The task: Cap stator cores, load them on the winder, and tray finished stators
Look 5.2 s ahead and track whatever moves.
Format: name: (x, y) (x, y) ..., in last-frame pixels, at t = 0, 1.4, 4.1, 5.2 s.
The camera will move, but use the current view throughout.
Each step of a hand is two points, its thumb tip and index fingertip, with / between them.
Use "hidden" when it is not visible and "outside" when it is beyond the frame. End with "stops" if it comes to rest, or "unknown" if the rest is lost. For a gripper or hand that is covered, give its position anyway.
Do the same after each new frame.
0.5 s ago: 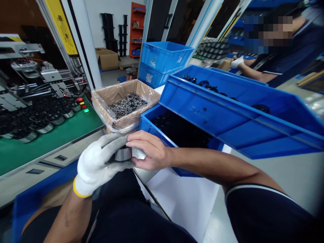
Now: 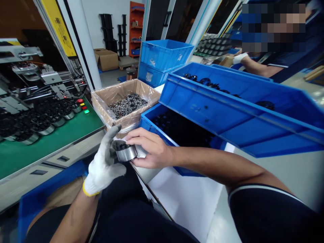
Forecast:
black-capped steel stator core: (125, 151) (23, 156) hidden hidden
left hand: (125, 159)/(117, 129) (29, 154)/(16, 151) unknown
right hand: (130, 154)/(126, 146) (129, 151)/(121, 143) outside outside

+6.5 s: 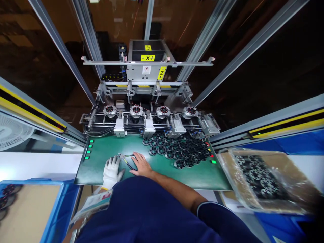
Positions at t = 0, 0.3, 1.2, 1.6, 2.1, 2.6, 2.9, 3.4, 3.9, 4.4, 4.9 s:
black and yellow wire cutters: (128, 160) (128, 161) (113, 100) (117, 102) (117, 102) (114, 101) (113, 103) (113, 103) (112, 103) (112, 99) (147, 100)
right hand: (130, 172)/(131, 158) (131, 169)/(130, 158) (111, 102)/(113, 104) (116, 102)/(122, 105) (115, 102)/(122, 105) (111, 101)/(116, 104) (109, 103)/(116, 106) (110, 103)/(116, 106) (109, 104)/(113, 106) (112, 100)/(113, 104) (144, 100)/(147, 105)

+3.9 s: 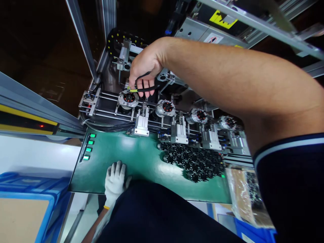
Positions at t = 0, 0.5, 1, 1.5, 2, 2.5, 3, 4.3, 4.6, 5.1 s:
black and yellow wire cutters: (138, 89) (151, 88) (191, 98) (190, 100) (192, 100) (186, 101) (186, 102) (231, 111) (224, 109) (228, 110)
right hand: (130, 88)/(136, 95) (148, 88)/(146, 95) (187, 96)/(187, 103) (181, 99)/(184, 104) (181, 100)/(186, 105) (178, 100)/(181, 106) (177, 101)/(180, 105) (223, 109)/(222, 114) (219, 108)/(217, 112) (219, 111)/(223, 115)

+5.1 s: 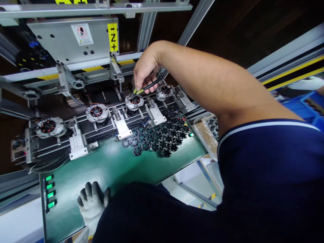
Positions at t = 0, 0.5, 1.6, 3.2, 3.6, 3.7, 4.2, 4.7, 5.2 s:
black and yellow wire cutters: (143, 88) (141, 89) (185, 74) (178, 79) (177, 80) (171, 85) (128, 175) (124, 169) (124, 172)
copper-wound stator: (48, 126) (48, 126) (48, 126) (48, 126) (48, 126) (48, 126) (48, 126) (47, 130) (44, 133)
right hand: (136, 93)/(144, 94) (133, 95)/(141, 92) (175, 78)/(182, 79) (170, 81)/(178, 80) (168, 81)/(176, 82) (165, 86)/(169, 90) (132, 179)/(126, 173) (130, 172)/(124, 165) (126, 170)/(113, 171)

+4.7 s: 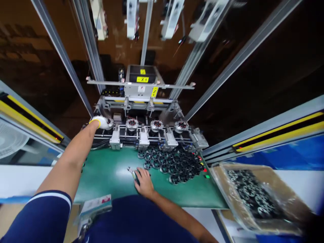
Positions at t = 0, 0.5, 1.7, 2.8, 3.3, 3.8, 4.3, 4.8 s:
copper-wound stator: (107, 122) (109, 121) hidden hidden (103, 169) stops
copper-wound stator: (132, 123) (132, 123) (105, 168) (111, 168) stops
copper-wound stator: (156, 124) (156, 124) hidden (160, 124) (111, 179) (96, 182) hidden hidden
copper-wound stator: (181, 125) (181, 125) (181, 125) (181, 125) (184, 125) (186, 126) (111, 168) hidden
left hand: (114, 125)/(108, 122) (111, 123)/(108, 121) (106, 176)/(105, 170) (168, 127)/(160, 125) (110, 185)/(112, 185) (100, 182)/(96, 184) (108, 172)/(105, 165) (114, 177)/(111, 168)
right hand: (137, 182)/(134, 172) (135, 174)/(128, 165) (112, 176)/(111, 176) (132, 184)/(135, 172) (181, 123)/(183, 119) (175, 125)/(179, 130) (115, 182)/(114, 180) (139, 158)/(140, 158)

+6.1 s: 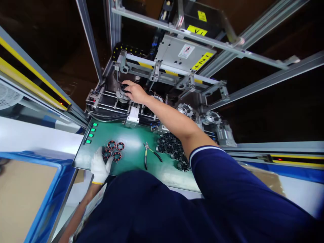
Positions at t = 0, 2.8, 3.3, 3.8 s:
right hand: (125, 95)/(123, 95) (155, 101)/(155, 102) (176, 115)/(173, 107) (166, 155)/(165, 152)

